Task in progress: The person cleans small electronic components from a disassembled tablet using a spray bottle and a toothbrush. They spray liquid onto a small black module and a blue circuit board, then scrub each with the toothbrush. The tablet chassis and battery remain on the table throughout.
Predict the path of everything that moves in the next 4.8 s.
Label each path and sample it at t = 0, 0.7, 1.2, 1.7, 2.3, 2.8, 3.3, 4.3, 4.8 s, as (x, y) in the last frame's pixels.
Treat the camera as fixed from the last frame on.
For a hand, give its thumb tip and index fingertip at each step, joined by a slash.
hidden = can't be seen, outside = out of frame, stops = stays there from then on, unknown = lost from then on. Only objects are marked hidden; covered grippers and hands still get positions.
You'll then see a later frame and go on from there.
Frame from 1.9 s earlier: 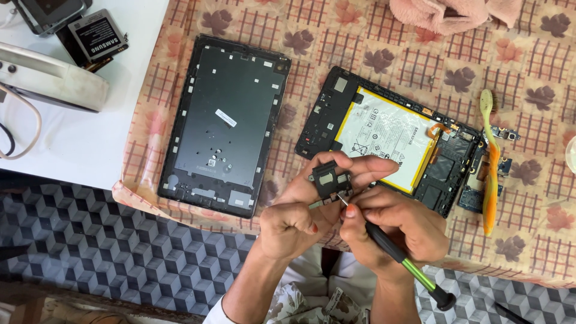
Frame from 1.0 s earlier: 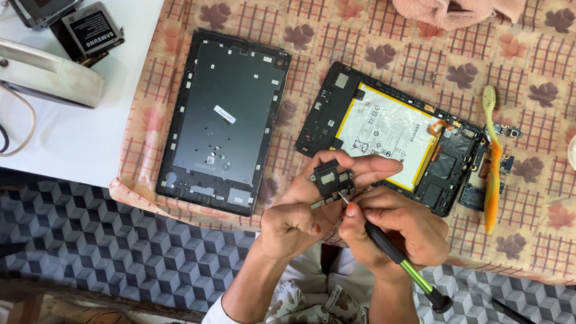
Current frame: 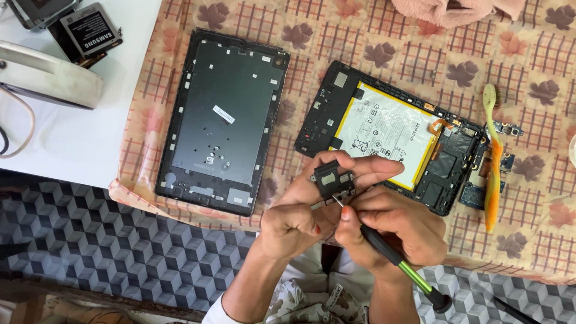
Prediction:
green and black screwdriver: (392, 254) (395, 252) (394, 251) (396, 251) (390, 249) (389, 247) (381, 255) (555, 157) (555, 157)
yellow and orange toothbrush: (495, 158) (495, 158) (495, 158) (495, 158) (495, 158) (495, 158) (495, 158) (495, 158) (470, 205)
left hand: (312, 223)/(350, 165) (313, 225)/(352, 165) (313, 225)/(352, 164) (305, 215)/(339, 160) (311, 219)/(348, 163) (312, 221)/(350, 161) (311, 223)/(349, 165) (312, 230)/(353, 161) (312, 226)/(351, 154)
right hand: (345, 203)/(367, 218) (344, 203)/(369, 217) (345, 201)/(370, 217) (351, 204)/(370, 222) (342, 203)/(365, 216) (345, 204)/(367, 217) (349, 208)/(367, 219) (505, 173)/(532, 165) (467, 220)/(477, 198)

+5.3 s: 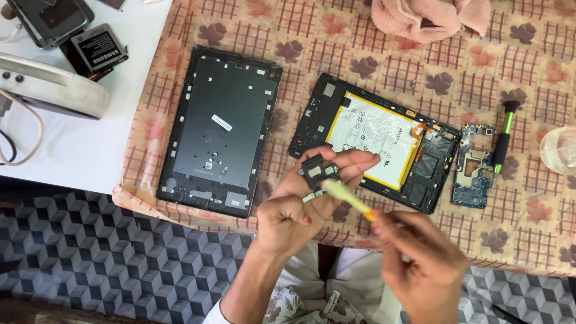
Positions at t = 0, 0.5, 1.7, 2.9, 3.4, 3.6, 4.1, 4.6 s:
small black speaker module: (318, 172) (316, 172) (323, 181) (327, 186) (318, 179) (318, 177) (311, 175) (304, 175)
yellow and orange toothbrush: (367, 213) (359, 223) (346, 241) (354, 250) (365, 213) (348, 224) (342, 227) (325, 235)
left hand: (301, 218)/(337, 152) (300, 215)/(329, 153) (303, 221)/(337, 164) (302, 227)/(343, 170) (307, 221)/(335, 162) (306, 221)/(330, 159) (263, 178)/(324, 159) (225, 242)/(313, 160)
right hand: (387, 231)/(380, 210) (379, 232)/(375, 212) (337, 211)/(337, 190) (347, 205)/(352, 196) (369, 220)/(375, 195) (368, 229)/(363, 209) (352, 238)/(350, 216) (343, 241)/(337, 218)

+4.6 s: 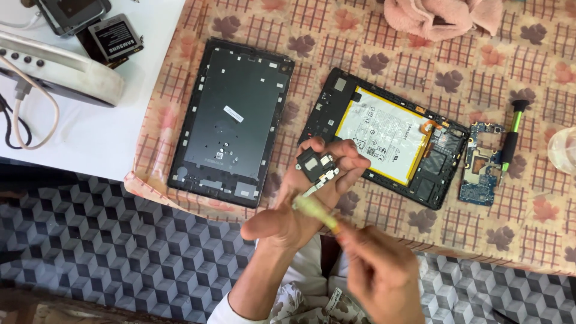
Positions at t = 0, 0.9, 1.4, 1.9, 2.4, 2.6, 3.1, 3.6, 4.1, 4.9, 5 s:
small black speaker module: (317, 167) (306, 169) (295, 172) (291, 175) (290, 173) (295, 173) (291, 177) (290, 178) (288, 180) (305, 180) (307, 182)
yellow and orange toothbrush: (336, 228) (342, 227) (319, 237) (316, 232) (315, 242) (320, 226) (314, 250) (320, 234) (311, 243) (361, 210) (359, 210)
left hand: (238, 232)/(325, 153) (280, 141)/(295, 165) (219, 179)/(286, 172) (209, 190)/(283, 176) (211, 193)/(283, 177) (215, 192)/(286, 176) (210, 197)/(283, 177) (209, 203)/(280, 180) (203, 199)/(276, 178) (288, 211)/(289, 174) (295, 219)/(294, 176)
right hand: (352, 236)/(347, 212) (353, 246)/(347, 214) (323, 259)/(322, 225) (324, 262)/(322, 227) (321, 268)/(316, 226) (329, 263)/(326, 223) (325, 273)/(319, 232) (327, 263)/(319, 229) (325, 263)/(316, 234) (335, 225)/(341, 210) (327, 228)/(334, 204)

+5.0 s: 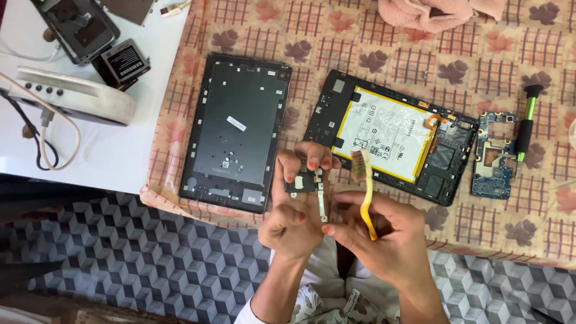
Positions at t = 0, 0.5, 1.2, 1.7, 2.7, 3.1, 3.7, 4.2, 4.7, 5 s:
small black speaker module: (306, 183) (334, 179) (357, 179) (355, 188) (345, 84) (340, 34) (319, 46) stops
yellow and orange toothbrush: (365, 209) (386, 192) (431, 222) (445, 228) (455, 199) (455, 194) (494, 210) (533, 193) (489, 241) (421, 252)
blue circuit board: (495, 155) (495, 155) (495, 155) (495, 155) (495, 155) (495, 155) (495, 155) (486, 158) (462, 168) (376, 175)
left hand: (296, 220)/(293, 177) (338, 192)/(325, 188) (354, 189)/(341, 152) (347, 200)/(344, 176) (271, 113)/(270, 99) (314, 59)/(323, 43) (305, 66)/(316, 41) (364, 180)/(373, 161) (364, 189)/(351, 136) (354, 193)/(355, 137)
right hand: (335, 228)/(341, 204) (360, 205)/(357, 196) (389, 195)/(397, 191) (388, 207)/(398, 204) (402, 198)/(398, 186) (401, 195)/(395, 184) (444, 203)/(451, 181) (472, 197)/(521, 191) (464, 196)/(482, 189) (408, 191)/(414, 192)

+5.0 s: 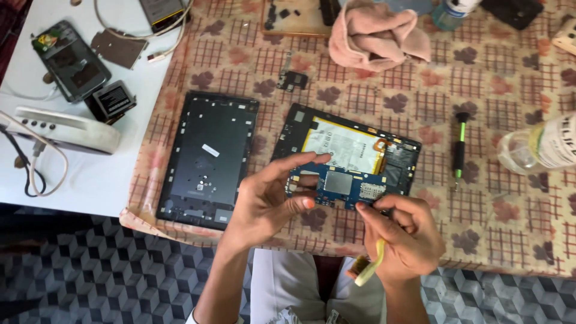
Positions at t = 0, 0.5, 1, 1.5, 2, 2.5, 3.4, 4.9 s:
yellow and orange toothbrush: (378, 255) (413, 239) (368, 213) (426, 181) (453, 222) (388, 217) (347, 207) (338, 193)
blue circuit board: (337, 187) (324, 189) (275, 178) (257, 183) (307, 199) (302, 181) (295, 186) (306, 183)
tablet chassis with battery: (346, 151) (346, 151) (335, 155) (330, 133) stops
left hand: (315, 202)/(313, 153) (303, 211)/(299, 166) (259, 182)/(248, 170) (236, 192)/(232, 175) (304, 226)/(300, 191) (298, 210)/(298, 175) (299, 212)/(277, 157) (307, 214)/(293, 168)
right hand: (366, 201)/(368, 200) (366, 203)/(382, 194) (349, 205)/(357, 187) (402, 171)/(416, 160) (423, 226)/(446, 210) (392, 232)/(391, 211) (371, 222)/(355, 205) (330, 203)/(338, 185)

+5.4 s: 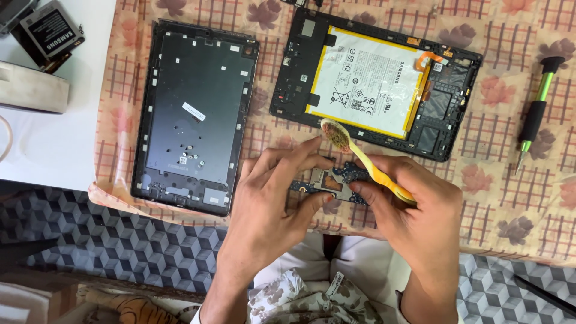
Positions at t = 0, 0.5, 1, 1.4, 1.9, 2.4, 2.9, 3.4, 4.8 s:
yellow and orange toothbrush: (374, 171) (374, 174) (371, 174) (370, 176) (369, 175) (368, 175) (367, 177) (366, 178) (433, 183)
blue circuit board: (331, 182) (336, 184) (335, 183) (334, 184) (331, 182) (329, 183) (329, 184) (330, 183) (344, 170)
left hand: (328, 197)/(317, 137) (314, 196)/(331, 147) (330, 194)/(330, 167) (332, 169)/(326, 163) (320, 163)/(324, 153) (322, 163)/(325, 148) (326, 165)/(325, 149) (326, 163)/(318, 152) (321, 180)/(310, 165)
right hand: (359, 182)/(370, 160) (365, 182)/(371, 162) (358, 184)/(369, 163) (358, 184)/(369, 165) (358, 184)/(368, 164) (355, 183)/(366, 163) (355, 185)/(364, 162) (356, 184)/(365, 166) (399, 179)/(399, 157)

